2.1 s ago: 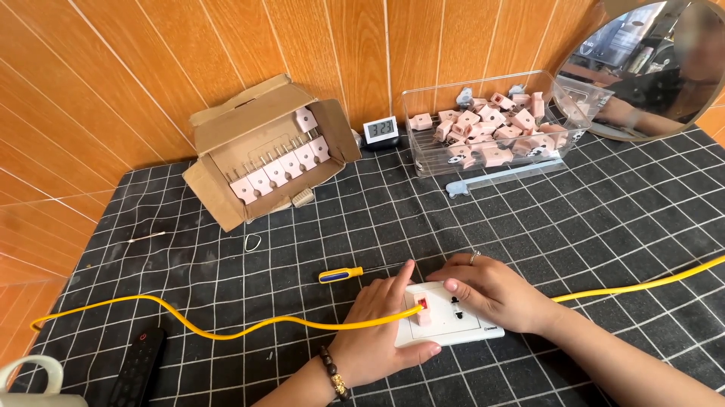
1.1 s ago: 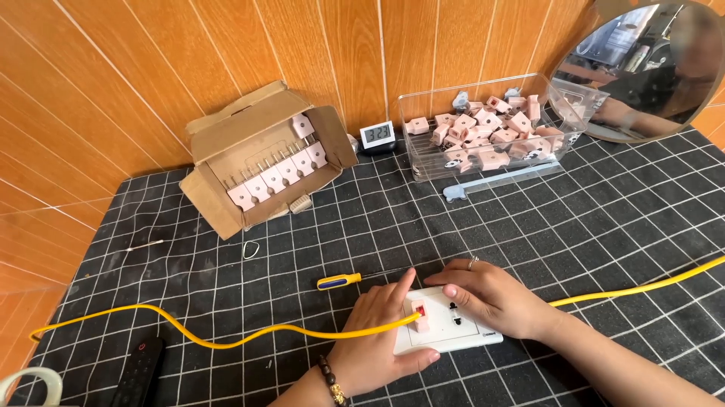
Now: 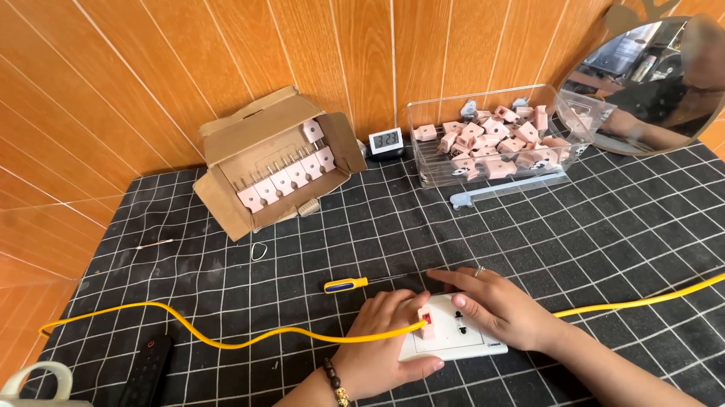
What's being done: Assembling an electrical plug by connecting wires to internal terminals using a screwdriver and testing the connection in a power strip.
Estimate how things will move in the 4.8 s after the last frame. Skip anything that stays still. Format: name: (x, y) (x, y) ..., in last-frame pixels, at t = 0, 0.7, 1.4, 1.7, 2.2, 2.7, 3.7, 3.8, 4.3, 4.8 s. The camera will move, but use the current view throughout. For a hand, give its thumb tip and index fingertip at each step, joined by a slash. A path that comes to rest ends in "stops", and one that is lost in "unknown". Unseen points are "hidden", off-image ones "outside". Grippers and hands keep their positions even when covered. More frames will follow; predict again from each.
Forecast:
left hand: (437, 365)/(429, 300) (441, 365)/(424, 284) (439, 364)/(428, 300) (441, 366)/(422, 283) (440, 365)/(421, 283) (440, 366)/(420, 282) (441, 366)/(420, 281) (442, 365)/(427, 288) (440, 366)/(420, 281) (440, 367)/(421, 283)
right hand: (457, 300)/(431, 273) (457, 301)/(430, 273) (456, 303)/(427, 297) (455, 303)/(430, 271) (456, 304)/(431, 270) (455, 302)/(432, 266) (455, 304)/(432, 272) (455, 305)/(432, 273) stops

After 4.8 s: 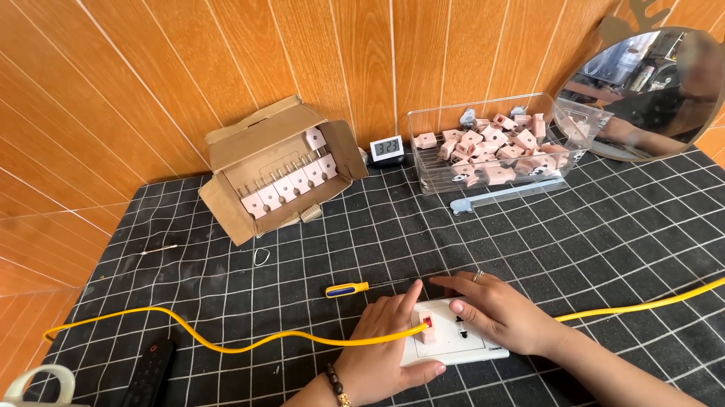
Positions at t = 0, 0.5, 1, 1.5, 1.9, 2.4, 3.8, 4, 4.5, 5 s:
pink plug with yellow cable: (427, 327) (427, 327) (427, 327) (427, 327) (427, 327) (432, 327) (459, 302) (460, 299) (456, 303) (456, 312)
white power strip: (452, 332) (452, 332) (451, 332) (452, 332) (452, 332) (450, 339) (445, 318) stops
left hand: (441, 369)/(421, 285) (442, 368)/(421, 284) (442, 368)/(424, 287) (442, 368)/(425, 290) (440, 368)/(428, 303) (445, 369)/(433, 308) (435, 352)/(418, 290) (435, 354)/(419, 292) (436, 354)/(419, 292) (436, 353)/(417, 280)
right hand: (453, 305)/(433, 281) (455, 305)/(433, 284) (454, 305)/(431, 284) (454, 307)/(430, 287) (454, 308)/(431, 288) (441, 352)/(424, 312) (459, 322)/(451, 296) (458, 316)/(453, 292) (452, 320)/(449, 301) (452, 353)/(438, 273)

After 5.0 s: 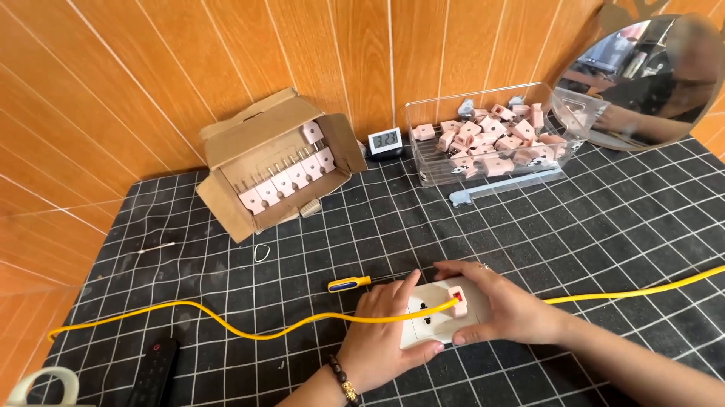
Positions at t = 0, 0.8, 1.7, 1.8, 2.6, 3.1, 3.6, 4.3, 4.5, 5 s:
left hand: (439, 345)/(418, 274) (439, 350)/(424, 288) (438, 351)/(423, 289) (439, 351)/(423, 289) (440, 351)/(414, 276) (440, 352)/(414, 276) (440, 352)/(417, 277) (439, 352)/(421, 281) (439, 352)/(425, 289) (439, 353)/(425, 290)
right hand: (455, 344)/(439, 267) (462, 353)/(444, 283) (460, 352)/(442, 285) (459, 353)/(442, 285) (461, 353)/(454, 259) (462, 353)/(454, 264) (462, 353)/(452, 262) (459, 353)/(442, 283) stops

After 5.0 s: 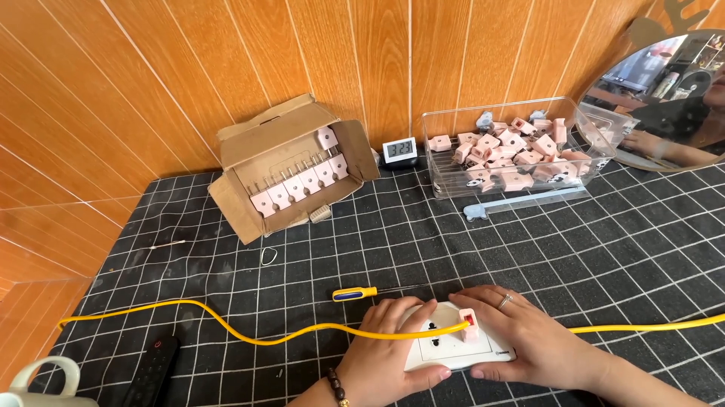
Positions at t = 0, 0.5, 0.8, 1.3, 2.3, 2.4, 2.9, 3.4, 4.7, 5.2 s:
right hand: (468, 376)/(451, 301) (467, 376)/(451, 301) (471, 378)/(462, 286) (468, 376)/(451, 302) (468, 376)/(452, 301) (468, 375)/(452, 301) (467, 375)/(451, 301) (469, 377)/(459, 288) (468, 376)/(453, 301) (467, 375)/(453, 301)

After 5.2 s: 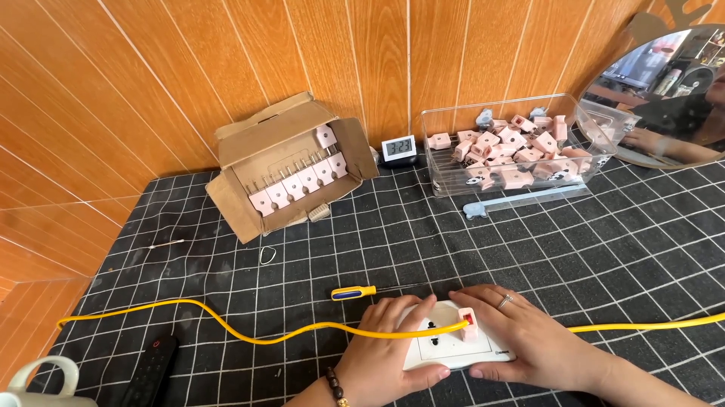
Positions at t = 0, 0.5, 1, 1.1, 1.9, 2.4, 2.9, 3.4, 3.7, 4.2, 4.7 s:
right hand: (467, 375)/(452, 300) (466, 375)/(451, 301) (466, 374)/(451, 301) (467, 376)/(452, 299) (469, 374)/(457, 289) (470, 377)/(459, 286) (469, 376)/(462, 283) (469, 376)/(462, 283) (466, 375)/(451, 302) stops

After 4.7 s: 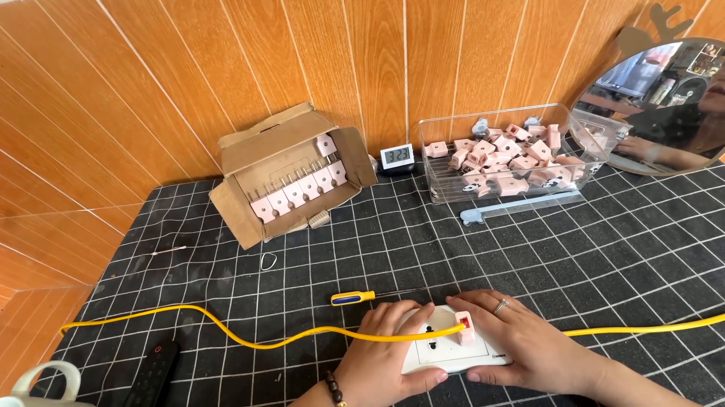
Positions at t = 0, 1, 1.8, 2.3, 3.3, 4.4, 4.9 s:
left hand: (441, 375)/(432, 308) (442, 375)/(431, 308) (443, 375)/(426, 295) (442, 376)/(427, 298) (442, 375)/(431, 303) (444, 375)/(425, 294) (444, 375)/(425, 296)
right hand: (464, 378)/(448, 305) (464, 378)/(447, 305) (467, 379)/(459, 287) (464, 378)/(451, 297) (464, 379)/(448, 302) (466, 379)/(454, 293) (466, 379)/(455, 291)

